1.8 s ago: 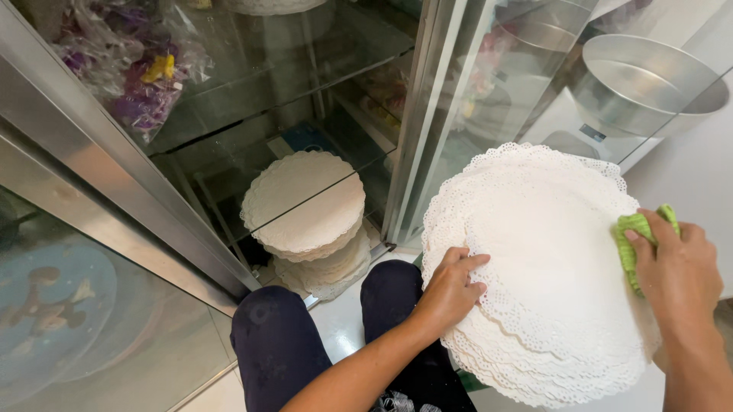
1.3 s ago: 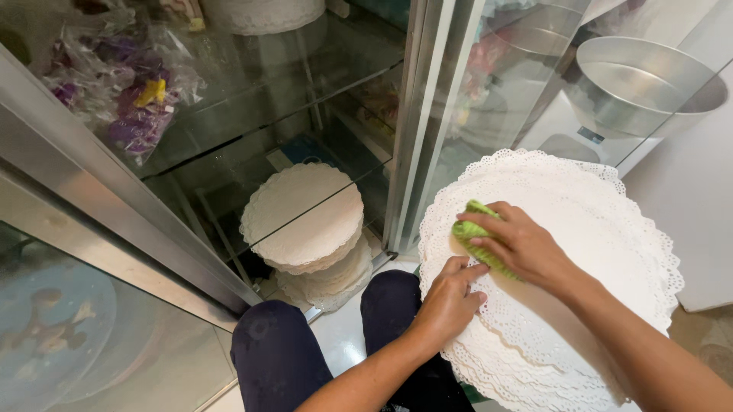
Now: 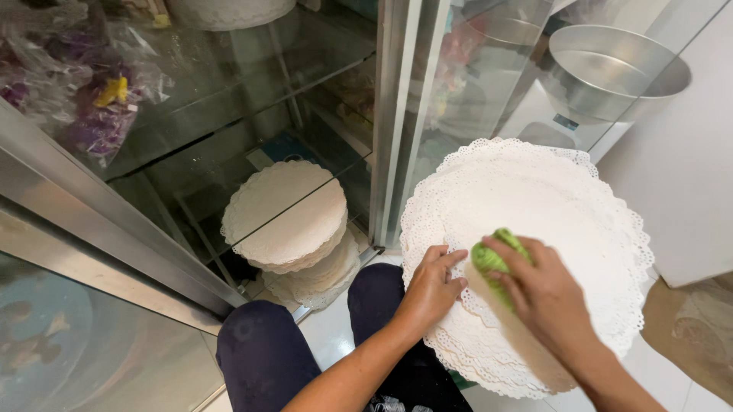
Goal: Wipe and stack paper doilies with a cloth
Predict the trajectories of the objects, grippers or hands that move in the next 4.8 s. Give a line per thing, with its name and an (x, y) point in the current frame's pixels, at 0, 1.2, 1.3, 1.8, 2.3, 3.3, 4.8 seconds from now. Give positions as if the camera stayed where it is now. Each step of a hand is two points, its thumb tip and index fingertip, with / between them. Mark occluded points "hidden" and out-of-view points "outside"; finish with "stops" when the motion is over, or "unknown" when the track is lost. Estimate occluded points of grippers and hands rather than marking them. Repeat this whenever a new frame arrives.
green cloth: (498, 259) (611, 236) (589, 260) (376, 388) (351, 342) (335, 264) (347, 342)
white paper doily: (538, 259) (538, 259) (538, 259) (543, 264) (435, 252) (285, 209) (284, 213)
left hand: (464, 280)/(461, 250) (466, 277)/(466, 250) (467, 275)/(467, 249) (455, 269)/(456, 243) (360, 279)/(363, 252) (269, 250)/(253, 240) (291, 265)/(261, 247)
right hand: (495, 277)/(487, 242) (605, 238)/(610, 208) (593, 256)/(589, 221) (377, 392)/(357, 373) (342, 318)/(335, 312) (336, 244)/(334, 243) (333, 329)/(327, 299)

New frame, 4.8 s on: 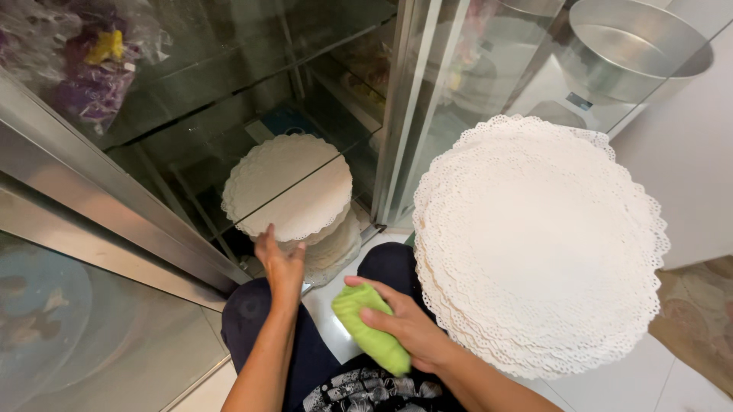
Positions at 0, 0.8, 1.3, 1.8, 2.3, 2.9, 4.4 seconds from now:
green cloth: (370, 327) (473, 402) (492, 378) (506, 347) (626, 279) (575, 234) (502, 172)
white paper doily: (542, 245) (542, 245) (553, 245) (560, 220) (560, 229) stops
left hand: (302, 244)/(270, 225) (445, 217)/(421, 189) (452, 206)/(438, 184) (466, 182)/(455, 166) (467, 194)/(469, 169) (480, 220)/(477, 198) (485, 242)/(491, 221)
right hand: (358, 314)/(346, 282) (479, 358)/(442, 364) (508, 331)/(482, 356) (538, 307)/(479, 318) (655, 260)/(650, 219) (562, 220)/(579, 199) (494, 182)/(492, 157)

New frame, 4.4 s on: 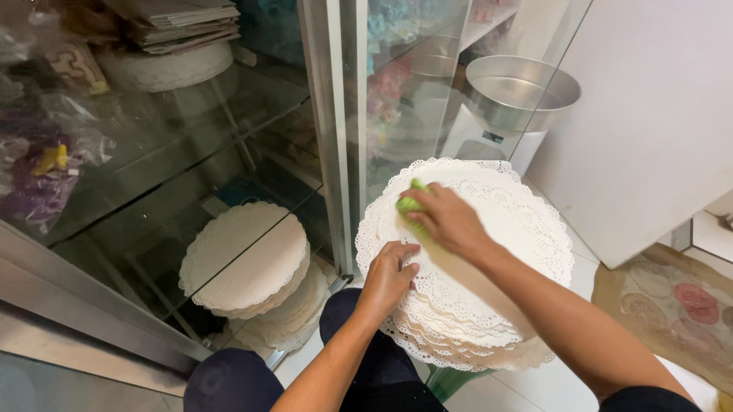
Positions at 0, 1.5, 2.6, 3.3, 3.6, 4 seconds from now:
green cloth: (413, 206) (448, 217) (508, 195) (462, 276) (510, 249) (501, 200)
right hand: (409, 215)/(404, 195) (443, 226)/(441, 202) (498, 197)/(501, 180) (457, 287)/(450, 262) (502, 253)/(504, 234) (494, 203)/(498, 188)

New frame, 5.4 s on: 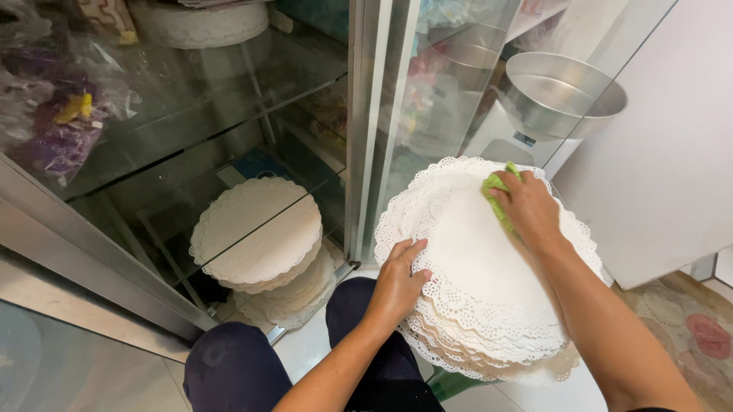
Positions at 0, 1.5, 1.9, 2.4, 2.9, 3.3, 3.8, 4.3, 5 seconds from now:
green cloth: (499, 192) (450, 359) (379, 368) (401, 354) (403, 356) (403, 357) (408, 362) (425, 361) (374, 346)
white paper doily: (495, 252) (494, 255) (482, 257) (492, 252) (490, 258) (490, 267) (491, 270) (482, 249) (445, 231)
left hand: (428, 274)/(423, 242) (410, 229)/(411, 227) (406, 225)/(406, 222) (421, 229)/(407, 199) (417, 230)/(413, 210) (419, 229)/(415, 225) (409, 228)/(411, 221) (393, 218)/(401, 219) (354, 253)/(356, 242)
right hand: (492, 193)/(496, 176) (444, 360)/(428, 329) (366, 351)/(357, 334) (395, 334)/(384, 316) (395, 335)/(383, 319) (396, 336)/(384, 320) (401, 338)/(388, 318) (415, 334)/(402, 302) (370, 321)/(357, 304)

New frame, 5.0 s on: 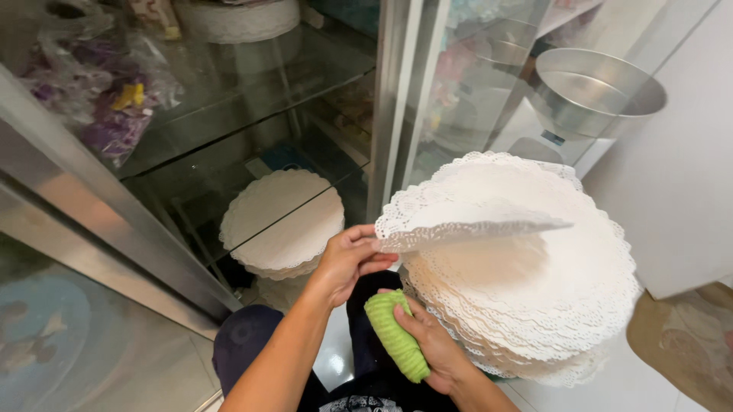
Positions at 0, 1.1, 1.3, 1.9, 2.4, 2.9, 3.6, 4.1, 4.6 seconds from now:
green cloth: (396, 333) (344, 258) (345, 247) (335, 272) (528, 238) (541, 260) (541, 263) (501, 259) (502, 250)
white paper doily: (472, 223) (303, 216) (295, 213) (287, 219) stops
white paper doily: (529, 243) (529, 243) (529, 243) (529, 243) (529, 243) (529, 243) (537, 240) (552, 258) (547, 259)
left hand: (379, 242)/(381, 232) (259, 260)/(253, 253) (257, 254)/(249, 250) (255, 256)/(246, 252) (327, 248)/(325, 231) (430, 241)/(431, 226) (452, 245)/(454, 237) (467, 249)/(458, 240) (449, 265)/(452, 247)
right hand: (393, 308)/(380, 292) (349, 237)/(346, 234) (351, 228)/(351, 228) (335, 250)/(336, 246) (524, 234)/(527, 204) (535, 250)/(533, 230) (535, 265)/(535, 230) (495, 267)/(491, 240) (492, 248)/(492, 227)

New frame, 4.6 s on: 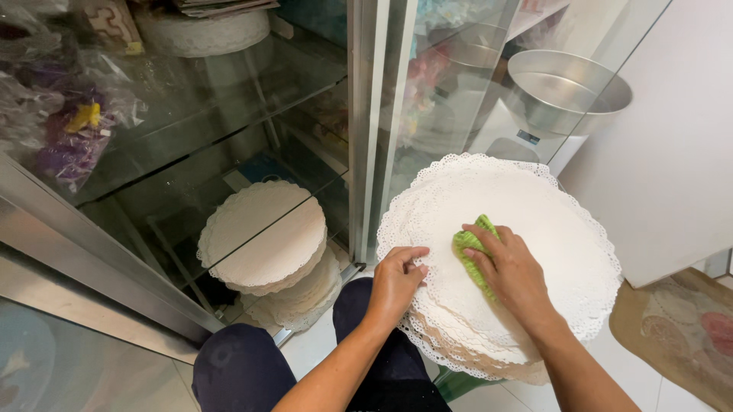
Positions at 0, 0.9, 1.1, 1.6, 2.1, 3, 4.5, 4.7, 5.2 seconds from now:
green cloth: (476, 252) (470, 266) (473, 266) (475, 266) (508, 230) (437, 214) (451, 265) (479, 252) (534, 218)
white paper doily: (521, 257) (517, 245) (515, 245) (520, 248) (509, 249) stops
left hand: (426, 270)/(428, 252) (438, 230)/(425, 201) (433, 227)/(419, 201) (439, 235)/(441, 227) (429, 257)/(430, 239) (429, 265)/(430, 247) (430, 268)/(424, 242) stops
right hand: (466, 251)/(466, 230) (465, 262)/(452, 238) (469, 263)/(456, 241) (469, 262)/(454, 237) (499, 227)/(499, 206) (430, 217)/(425, 197) (450, 276)/(440, 249) (471, 259)/(468, 234) (527, 214)/(534, 199)

